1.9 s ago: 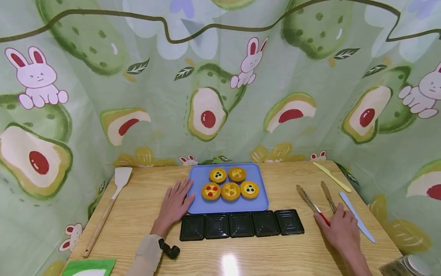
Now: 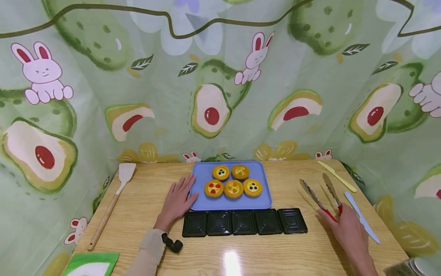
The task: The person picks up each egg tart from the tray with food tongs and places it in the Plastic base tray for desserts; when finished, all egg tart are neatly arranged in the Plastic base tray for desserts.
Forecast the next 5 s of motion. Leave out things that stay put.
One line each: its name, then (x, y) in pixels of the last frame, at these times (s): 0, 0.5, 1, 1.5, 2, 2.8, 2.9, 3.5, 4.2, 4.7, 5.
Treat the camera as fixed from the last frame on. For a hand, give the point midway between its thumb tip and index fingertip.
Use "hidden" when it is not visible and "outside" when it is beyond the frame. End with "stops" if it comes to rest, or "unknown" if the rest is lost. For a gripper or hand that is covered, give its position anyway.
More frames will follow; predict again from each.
metal food tongs with red handles: (331, 206) (317, 194) (296, 188) (281, 190) (276, 194) (274, 196) (274, 196) (274, 197) (275, 195) stops
right hand: (326, 210) (313, 197) (293, 190) (280, 191) (274, 197) (274, 201) (274, 202) (274, 202) (276, 201) (279, 198) (278, 198)

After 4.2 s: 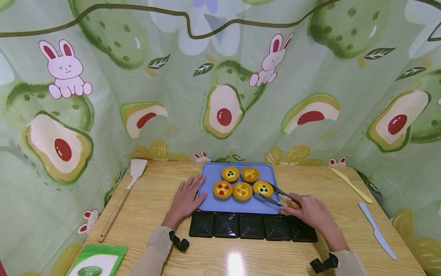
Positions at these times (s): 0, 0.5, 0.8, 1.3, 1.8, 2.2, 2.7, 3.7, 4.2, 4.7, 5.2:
metal food tongs with red handles: (286, 201) (288, 198) (288, 198) (278, 201) (265, 204) (254, 204) (238, 209) (228, 222) (229, 223) (229, 222) (230, 218)
egg tart with three blueberries: (263, 189) (265, 185) (263, 184) (252, 189) (238, 194) (227, 196) (210, 204) (200, 219) stops
right hand: (286, 207) (290, 204) (289, 204) (277, 205) (265, 207) (253, 207) (238, 210) (228, 222) (228, 223) (228, 222) (229, 216)

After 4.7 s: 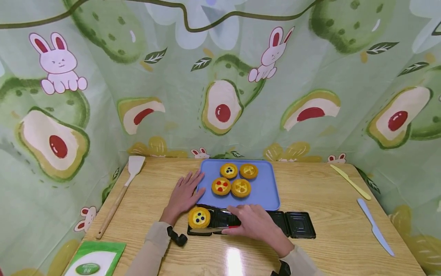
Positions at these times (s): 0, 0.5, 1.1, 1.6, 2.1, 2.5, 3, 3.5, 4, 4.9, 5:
metal food tongs with red handles: (227, 219) (229, 215) (242, 201) (255, 192) (262, 190) (263, 193) (263, 195) stops
right hand: (226, 219) (228, 214) (242, 200) (255, 194) (262, 196) (265, 198) stops

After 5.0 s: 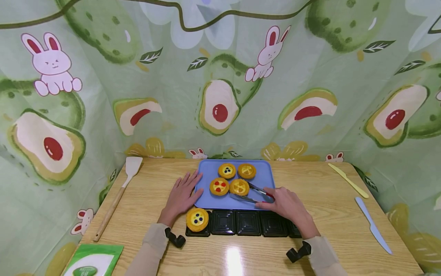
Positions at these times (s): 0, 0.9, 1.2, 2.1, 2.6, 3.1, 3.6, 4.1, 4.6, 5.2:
metal food tongs with red handles: (260, 197) (263, 195) (264, 195) (266, 197) (260, 205) (253, 215) (252, 220) (251, 220) (251, 221) (254, 206)
egg tart with yellow fruit pieces: (239, 188) (241, 187) (241, 186) (241, 188) (233, 196) (225, 210) (224, 219) stops
right hand: (262, 201) (263, 200) (264, 199) (267, 203) (260, 208) (255, 218) (253, 224) (254, 225) (251, 224) (250, 205)

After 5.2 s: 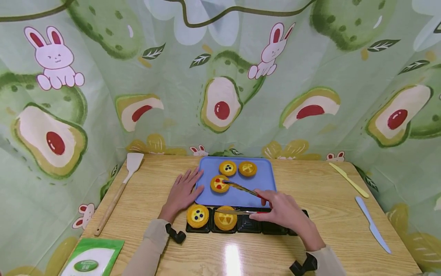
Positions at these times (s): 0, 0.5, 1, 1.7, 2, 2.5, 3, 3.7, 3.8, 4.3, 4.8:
metal food tongs with red handles: (255, 204) (267, 185) (271, 183) (268, 181) (267, 181) (266, 181) (265, 181) (265, 183) (265, 183) (266, 184) (268, 189)
right hand: (251, 203) (265, 185) (271, 188) (267, 184) (265, 181) (264, 182) (264, 185) (264, 186) (264, 187) (266, 189) (267, 193)

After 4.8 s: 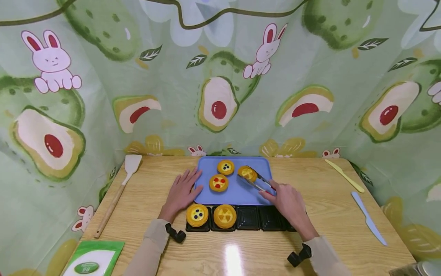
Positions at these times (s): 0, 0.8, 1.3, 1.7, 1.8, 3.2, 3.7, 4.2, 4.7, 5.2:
metal food tongs with red handles: (265, 186) (274, 204) (274, 216) (276, 227) (275, 228) (273, 230) (272, 230) (272, 221) (267, 211) (256, 201)
egg tart with yellow fruit pieces: (247, 174) (253, 190) (251, 202) (251, 212) (250, 212) (249, 215) stops
right hand: (265, 190) (272, 203) (272, 214) (272, 222) (272, 223) (270, 228) (271, 227) (270, 222) (265, 212) (256, 203)

